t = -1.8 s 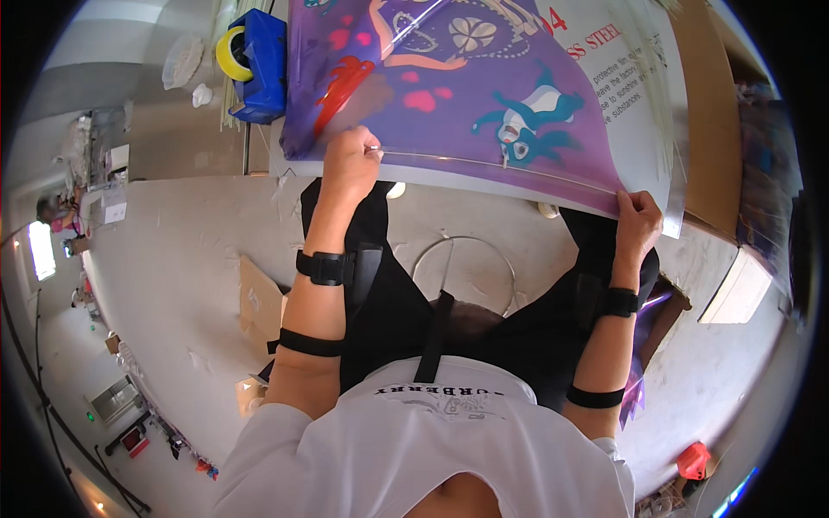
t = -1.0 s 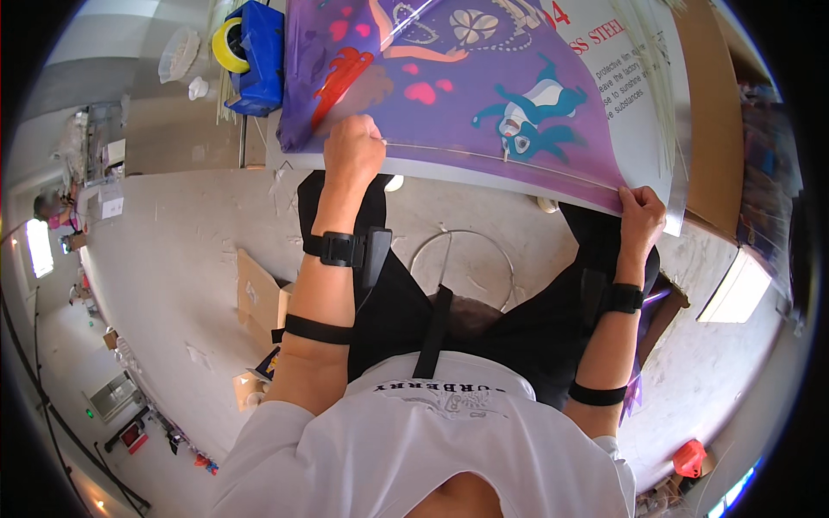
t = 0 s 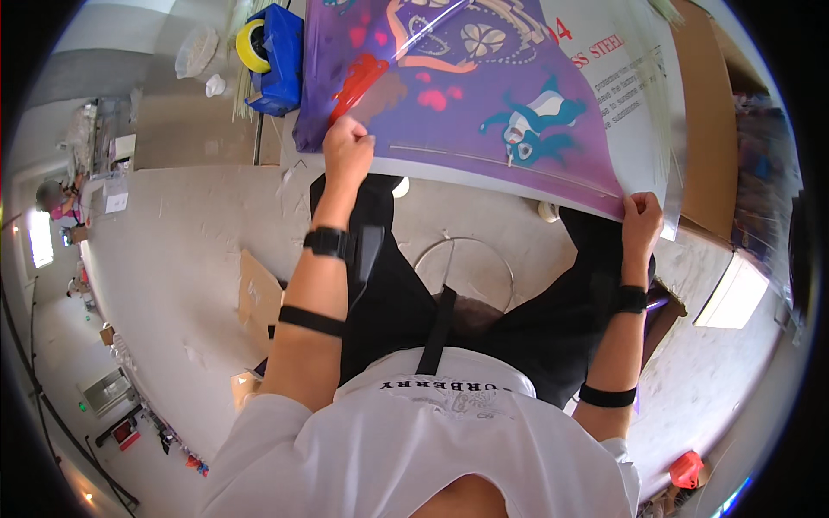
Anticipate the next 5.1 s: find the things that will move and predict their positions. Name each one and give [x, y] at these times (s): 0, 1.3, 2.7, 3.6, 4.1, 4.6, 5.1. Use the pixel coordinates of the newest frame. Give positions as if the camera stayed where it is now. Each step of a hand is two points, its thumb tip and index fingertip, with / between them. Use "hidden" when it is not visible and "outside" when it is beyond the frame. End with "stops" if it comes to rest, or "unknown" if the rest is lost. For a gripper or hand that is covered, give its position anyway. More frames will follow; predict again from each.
left hand: [375, 148]/[370, 139] [259, 88]/[257, 90] [278, 115]/[280, 118] [247, 91]/[229, 93] [266, 107]/[259, 108] [288, 121]/[286, 122] [443, 140]/[461, 144]
right hand: [622, 195]/[633, 201] [537, 214]/[535, 210] [534, 211]/[533, 209] [535, 213]/[534, 210] [535, 212]/[534, 211] [535, 212]/[534, 210] [501, 204]/[508, 191]

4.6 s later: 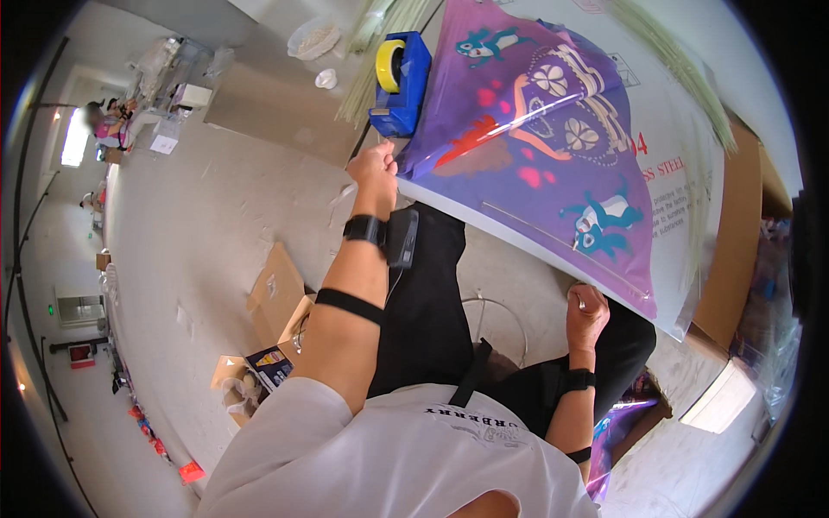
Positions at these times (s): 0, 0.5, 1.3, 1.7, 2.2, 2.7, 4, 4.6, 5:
left hand: [390, 142]/[386, 142] [543, 216]/[548, 222] [576, 264]/[586, 227] [584, 244]/[608, 224] [581, 243]/[604, 226] [580, 243]/[604, 228] [548, 247]/[559, 242] [551, 252]/[558, 242] [554, 253]/[561, 244]
right hand: [576, 294]/[576, 293] [562, 280]/[569, 271] [578, 289]/[575, 283] [574, 296]/[570, 290] [573, 288]/[575, 287] [580, 265]/[589, 275] [589, 255]/[595, 272] [576, 251]/[584, 268] [567, 248]/[578, 264]

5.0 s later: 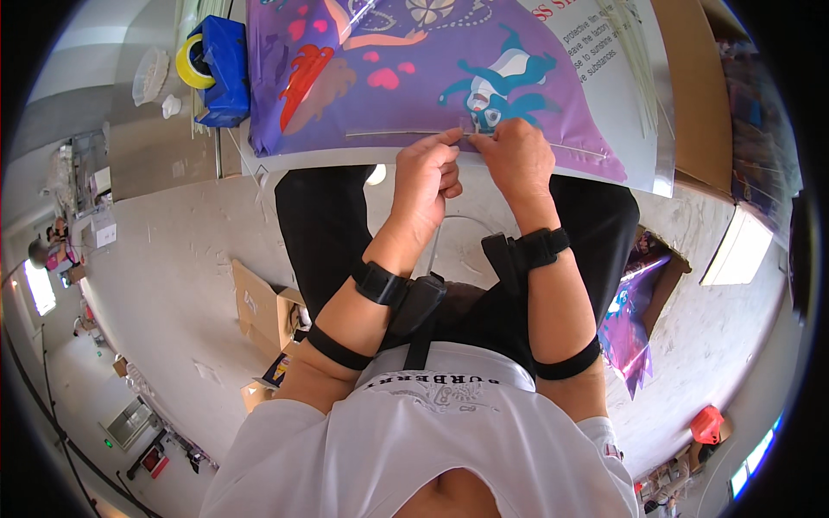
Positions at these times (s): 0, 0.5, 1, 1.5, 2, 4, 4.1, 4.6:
purple printed kite sheet: [396, 52] [396, 52] [396, 52] [393, 49] [396, 46] [298, 20] stops
thin pale kite rod: [470, 133] [470, 133] [470, 133] [470, 133] [493, 130] hidden hidden hidden
left hand: [454, 151]/[463, 135] [464, 175]/[461, 128] [466, 177]/[466, 125] [462, 175]/[436, 113] [454, 152]/[438, 103] [378, 140]/[379, 135] stops
right hand: [476, 136]/[500, 148] [471, 141]/[494, 149] [476, 139]/[494, 145] [601, 154]/[613, 153] [633, 139]/[629, 135] [486, 146]/[489, 145] [493, 142]/[496, 137] [493, 137]/[494, 131]

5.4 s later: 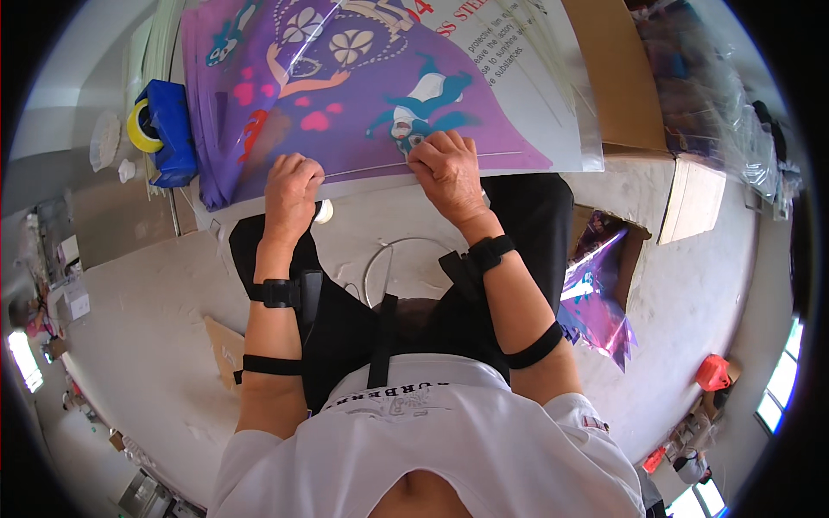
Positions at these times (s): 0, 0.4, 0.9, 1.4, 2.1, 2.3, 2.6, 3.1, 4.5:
left hand: [316, 177]/[317, 175] [318, 176]/[319, 174] [327, 175]/[327, 174] [327, 175]/[327, 175] [302, 185]/[300, 171] [289, 187]/[286, 173] [300, 183]/[299, 179] stops

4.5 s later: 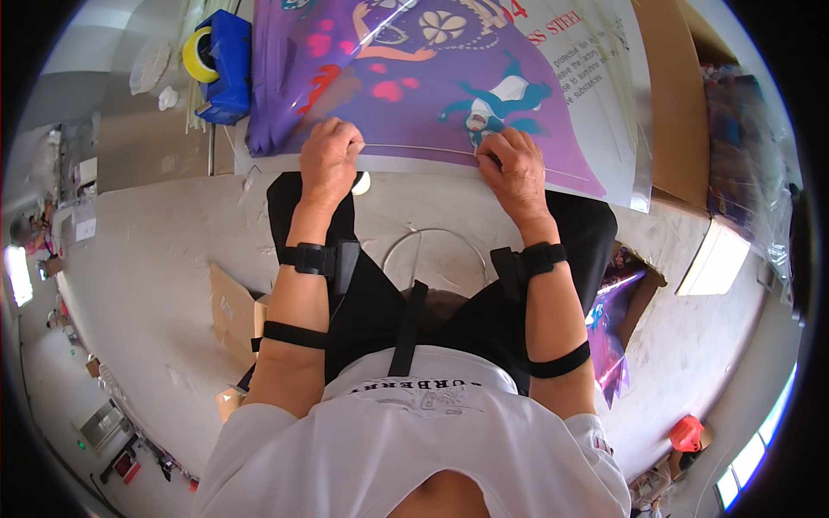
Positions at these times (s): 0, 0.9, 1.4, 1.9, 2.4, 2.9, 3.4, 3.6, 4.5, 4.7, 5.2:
thin pale kite rod: [475, 155] [244, 165] [254, 221] [263, 221] [262, 227] [267, 227] [245, 209] [244, 160] [221, 135] [224, 137] [228, 135]
left hand: [357, 144]/[356, 142] [259, 180]/[268, 188] [289, 298]/[303, 310] [191, 142]/[200, 142] [209, 88]/[203, 100] [277, 317]/[279, 320] [258, 348]/[257, 348] [249, 358]/[248, 356] [265, 348]/[264, 349] [278, 348]/[275, 347] [280, 339]/[280, 339]
right hand: [486, 157]/[487, 154] [408, 151]/[410, 145] [256, 249]/[260, 259] [261, 228]/[263, 240] [261, 227]/[263, 239] [261, 222]/[264, 233] [246, 217]/[251, 220] [242, 167]/[247, 163] [233, 101]/[236, 104] [239, 107]/[239, 110] [233, 103]/[240, 110]

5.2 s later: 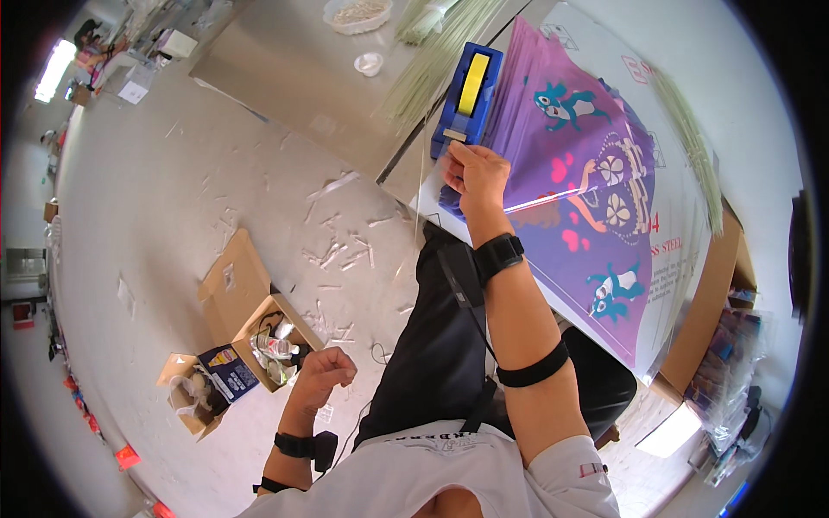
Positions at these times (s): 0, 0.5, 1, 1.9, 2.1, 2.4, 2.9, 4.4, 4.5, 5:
thin pale kite rod: [425, 162] hidden hidden [582, 311] stops
left hand: [350, 375]/[348, 374] [335, 358]/[333, 354] [456, 325]/[457, 322] [517, 248]/[515, 247] [513, 244]/[511, 242] [512, 246]/[509, 245] [511, 244]/[510, 244] stops
right hand: [453, 141]/[453, 153] [529, 188]/[535, 193] [625, 369]/[626, 372] [626, 353]/[626, 356] stops

